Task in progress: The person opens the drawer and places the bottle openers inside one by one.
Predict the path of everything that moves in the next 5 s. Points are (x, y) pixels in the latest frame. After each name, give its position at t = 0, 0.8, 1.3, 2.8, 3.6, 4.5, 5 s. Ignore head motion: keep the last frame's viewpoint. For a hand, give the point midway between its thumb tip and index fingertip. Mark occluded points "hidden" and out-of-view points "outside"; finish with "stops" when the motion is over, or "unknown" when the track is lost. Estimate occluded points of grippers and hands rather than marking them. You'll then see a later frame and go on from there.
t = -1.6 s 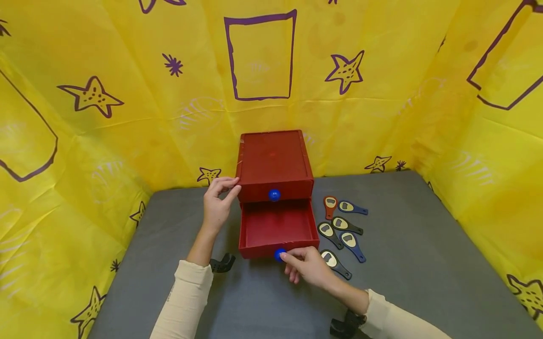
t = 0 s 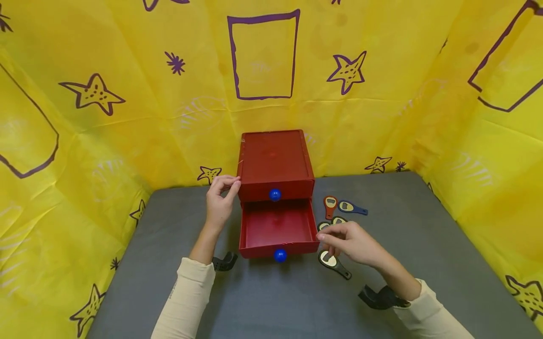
black bottle opener: (341, 221) (341, 221) (345, 225) (349, 210) (344, 196) (324, 190) (304, 196)
right hand: (316, 243) (350, 224) (351, 230) (354, 216) (350, 204) (328, 198) (310, 203)

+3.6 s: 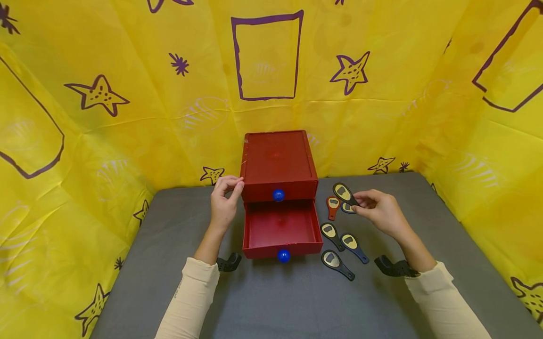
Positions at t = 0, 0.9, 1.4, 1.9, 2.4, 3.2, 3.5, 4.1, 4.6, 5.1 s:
black bottle opener: (348, 197) (327, 190) (307, 196) (287, 208) (269, 223) (267, 231) stops
right hand: (353, 204) (332, 199) (313, 203) (293, 216) (272, 229) (269, 239) (264, 229) (314, 220) (340, 224) (354, 245)

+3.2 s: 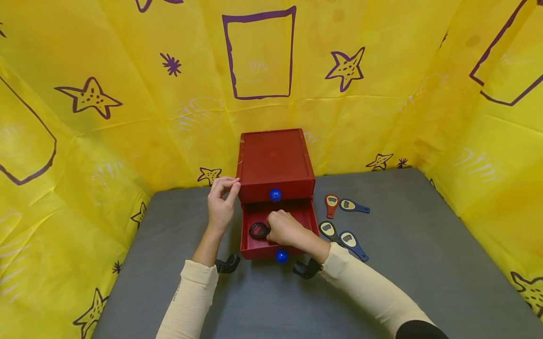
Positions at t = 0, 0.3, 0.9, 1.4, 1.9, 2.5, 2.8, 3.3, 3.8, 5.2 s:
blue bottle opener: (352, 244) (352, 244) (352, 244) (352, 244) (352, 244) (351, 244) (352, 243) (353, 243) (354, 242) (351, 221)
right hand: (266, 239) (261, 229) (311, 220) (338, 223) (353, 243) (354, 257) (357, 256) (357, 253) (359, 249) (356, 231)

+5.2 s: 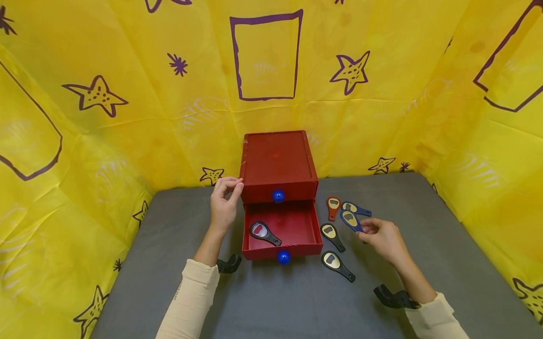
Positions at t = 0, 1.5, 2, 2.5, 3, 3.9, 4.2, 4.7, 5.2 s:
blue bottle opener: (354, 223) (322, 216) (306, 221) (286, 220) (281, 223) stops
right hand: (358, 233) (326, 224) (310, 228) (289, 227) (285, 230) (323, 225) (332, 239) (338, 266) (338, 275)

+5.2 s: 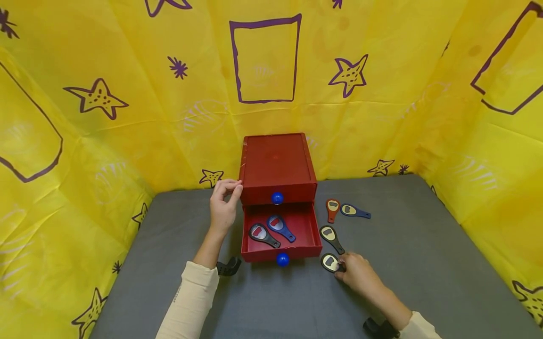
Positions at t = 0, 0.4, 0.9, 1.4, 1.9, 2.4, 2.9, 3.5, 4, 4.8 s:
black bottle opener: (335, 266) (335, 265) (336, 266) (337, 263) (340, 249) (343, 236) (334, 227) (315, 219) (301, 219) (293, 222)
right hand: (337, 277) (337, 274) (343, 279) (340, 272) (344, 258) (347, 244) (338, 236) (318, 226) (304, 225) (298, 226)

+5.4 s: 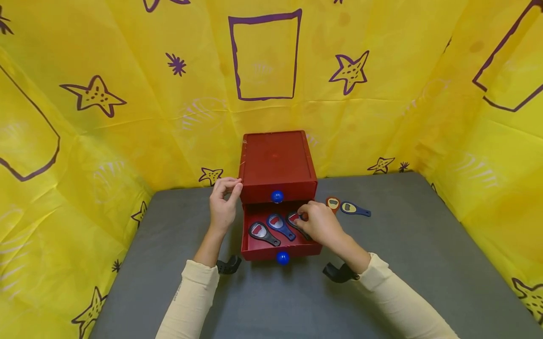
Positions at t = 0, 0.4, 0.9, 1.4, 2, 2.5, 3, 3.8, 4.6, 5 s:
red middle drawer with blue knob: (281, 236) (281, 236) (281, 236) (281, 236) (281, 236) (281, 234) (279, 221) (279, 210) stops
red bottom drawer with blue knob: hidden hidden hidden hidden hidden hidden hidden (274, 224) (278, 229) (280, 241)
right hand: (294, 221) (297, 226) (300, 243) (294, 270) (282, 270) (278, 264) (275, 239) (276, 226) (275, 242) (277, 264)

